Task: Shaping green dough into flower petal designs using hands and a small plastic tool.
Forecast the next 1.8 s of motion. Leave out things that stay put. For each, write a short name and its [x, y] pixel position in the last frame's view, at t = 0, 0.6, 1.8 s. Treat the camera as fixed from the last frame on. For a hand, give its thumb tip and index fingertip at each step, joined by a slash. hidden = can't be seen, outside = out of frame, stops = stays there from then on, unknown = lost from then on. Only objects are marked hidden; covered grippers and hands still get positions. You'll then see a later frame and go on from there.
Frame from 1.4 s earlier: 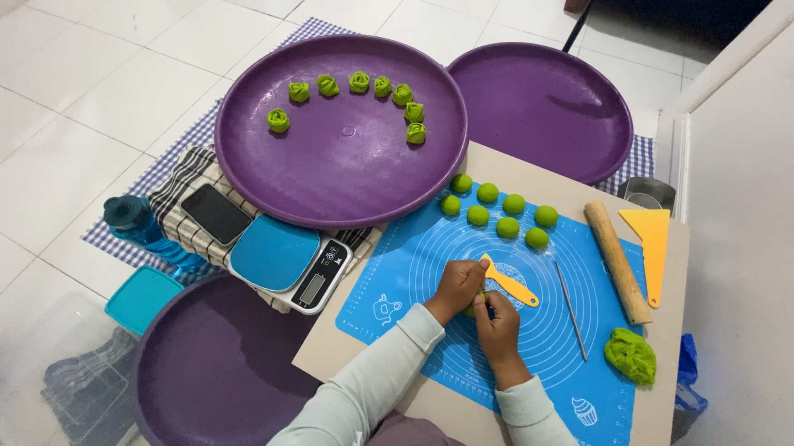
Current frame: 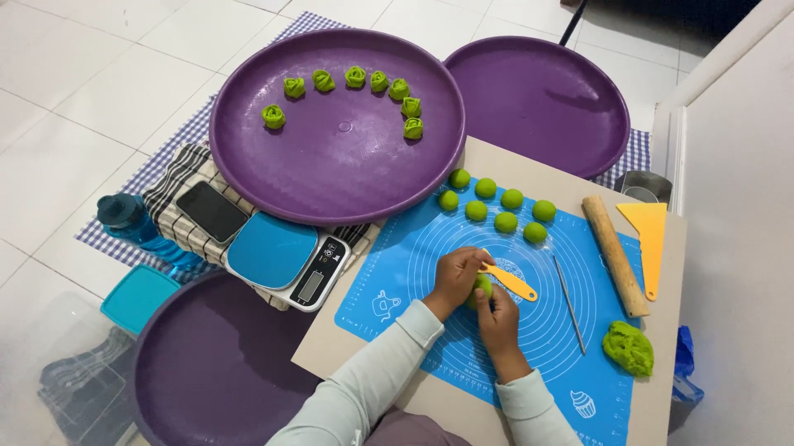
green dough piece: [481, 287] [483, 278] [497, 308]
left hand: [483, 251]/[493, 265] [473, 249]/[487, 266] [482, 331]/[471, 287]
right hand: [482, 286]/[476, 301] [481, 284]/[480, 302] [535, 299]/[535, 290]

